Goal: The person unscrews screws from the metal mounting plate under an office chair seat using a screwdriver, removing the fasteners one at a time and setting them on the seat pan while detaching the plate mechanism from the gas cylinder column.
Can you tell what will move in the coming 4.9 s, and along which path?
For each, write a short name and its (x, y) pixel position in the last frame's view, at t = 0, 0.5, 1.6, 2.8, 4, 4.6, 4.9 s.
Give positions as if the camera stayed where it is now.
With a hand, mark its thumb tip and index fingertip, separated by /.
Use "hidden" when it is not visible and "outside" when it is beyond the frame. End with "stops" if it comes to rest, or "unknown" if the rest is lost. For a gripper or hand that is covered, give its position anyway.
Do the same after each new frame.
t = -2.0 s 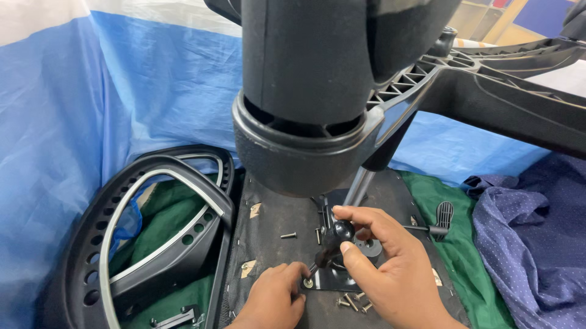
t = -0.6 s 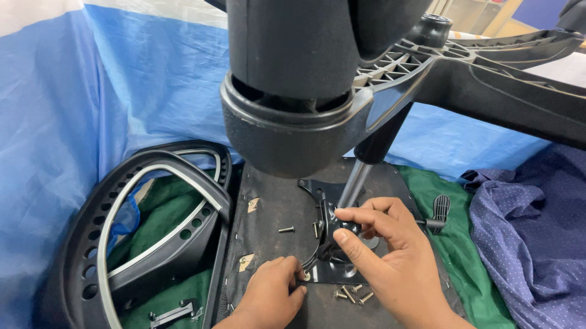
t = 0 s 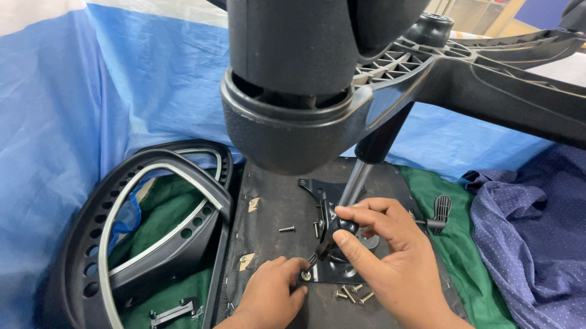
black-handled screwdriver: (330, 241) (330, 241) (332, 247) (316, 242) (303, 242) (316, 242) (320, 239)
left hand: (302, 292)/(306, 271) (303, 293)/(310, 265) (302, 307)/(302, 268) outside/(302, 275) outside/(300, 280) (292, 327)/(305, 288) (301, 326)/(312, 279)
right hand: (340, 240)/(340, 215) (350, 240)/(339, 211) (341, 233)/(344, 215) (334, 232)/(333, 209) (321, 233)/(324, 212) (319, 228)/(324, 206) (330, 227)/(329, 199)

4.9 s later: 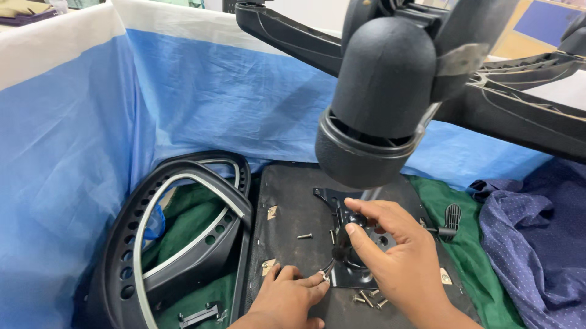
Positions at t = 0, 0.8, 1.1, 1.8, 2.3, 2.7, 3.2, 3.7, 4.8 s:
black-handled screwdriver: (342, 243) (351, 252) (348, 251) (346, 251) (346, 247) (347, 245) (344, 248) (349, 237) (352, 227)
left hand: (317, 328)/(326, 283) outside/(319, 284) (329, 327)/(321, 280) (330, 325)/(322, 280) (328, 327)/(324, 279) (329, 328)/(323, 279) (328, 289)/(318, 261) (374, 250)/(356, 193) (377, 234)/(363, 199)
right hand: (353, 232)/(351, 205) (372, 249)/(359, 224) (359, 242)/(354, 220) (352, 241)/(353, 221) (358, 239)/(358, 215) (363, 236)/(362, 207) (356, 238)/(354, 218) (365, 240)/(352, 213) (360, 268)/(361, 229)

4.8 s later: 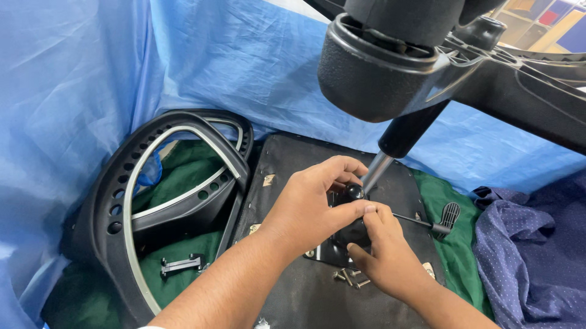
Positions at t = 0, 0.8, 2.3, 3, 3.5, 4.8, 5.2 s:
black-handled screwdriver: (349, 199) (347, 204) (351, 197) (359, 208) (351, 204) (362, 202) (352, 197)
left hand: (374, 209)/(365, 174) (384, 210)/(365, 200) (367, 194)/(364, 186) (387, 212)/(352, 200) (387, 202)/(379, 194) (391, 208)/(361, 195) (380, 197)/(361, 203)
right hand: (350, 249)/(358, 211) (352, 253)/(351, 206) (349, 250)/(348, 212) (349, 248)/(351, 212) (354, 251)/(351, 205) (351, 237)/(360, 205) (403, 180)/(386, 173)

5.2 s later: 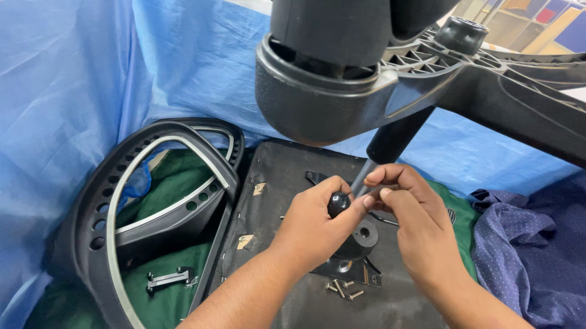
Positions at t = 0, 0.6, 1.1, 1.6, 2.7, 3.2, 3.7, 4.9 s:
black-handled screwdriver: (337, 208) (328, 234) (326, 233) stops
left hand: (366, 208)/(347, 215) (312, 265)/(316, 240) (294, 265)/(297, 258) (299, 266)/(298, 260) (303, 262)/(289, 263) (298, 265)/(298, 258) (300, 265)/(297, 260) (304, 263)/(292, 259)
right hand: (388, 191)/(371, 184) (339, 234)/(341, 212) (331, 240)/(334, 218) (340, 236)/(338, 204) (344, 235)/(342, 204) (336, 229)/(335, 208) (334, 231)/(339, 208) (342, 235)/(338, 203)

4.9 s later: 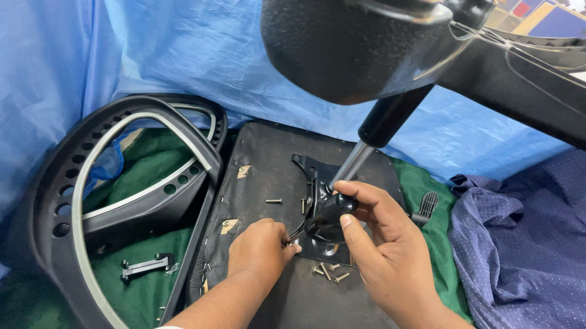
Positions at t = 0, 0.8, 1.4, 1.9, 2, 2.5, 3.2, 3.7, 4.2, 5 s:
black-handled screwdriver: (320, 216) (353, 218) (350, 218) (352, 218) (351, 218) (350, 220) (350, 223) (340, 227) (326, 245) (327, 225)
silver screw: (290, 242) (290, 246) hidden hidden hidden hidden (261, 239) (260, 245) (266, 242) (277, 237)
left hand: (296, 250)/(283, 247) (291, 252)/(290, 244) (294, 238)/(278, 250) (291, 247)/(282, 241) (291, 250)/(285, 245) (283, 256)/(278, 251) (268, 247)/(263, 228) (258, 247)/(261, 227) (270, 253)/(273, 235) (239, 240)/(239, 237)
right hand: (344, 222)/(341, 189) (381, 215)/(399, 189) (380, 214)/(400, 189) (380, 214)/(400, 189) (379, 213)/(399, 188) (379, 216)/(398, 193) (372, 221)/(377, 195) (348, 230)/(362, 200) (319, 266)/(322, 241) (331, 243)/(347, 218)

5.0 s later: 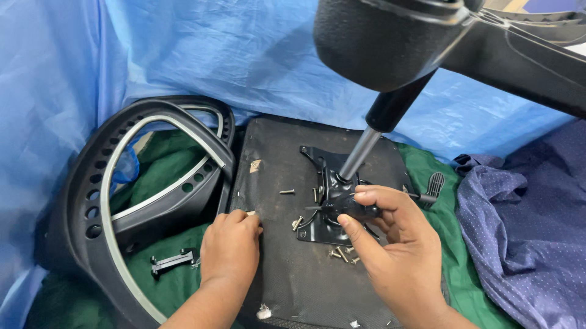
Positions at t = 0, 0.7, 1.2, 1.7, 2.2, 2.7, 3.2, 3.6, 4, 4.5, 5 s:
black-handled screwdriver: (342, 207) (308, 198) (292, 196) (283, 193) (273, 188) (268, 186) (264, 183) (264, 187) (267, 185) (276, 182) (263, 186)
left hand: (258, 230)/(256, 227) (243, 261)/(245, 236) (241, 231)/(243, 211) (255, 217)/(247, 216) stops
right hand: (347, 223)/(361, 199) (321, 212)/(335, 184) (306, 208)/(315, 180) (294, 203)/(302, 179) (285, 191)/(286, 160) (282, 176)/(276, 150) (280, 175)/(269, 149) (279, 174)/(272, 155) (286, 173)/(276, 160) (303, 168)/(286, 146) (276, 180)/(262, 158)

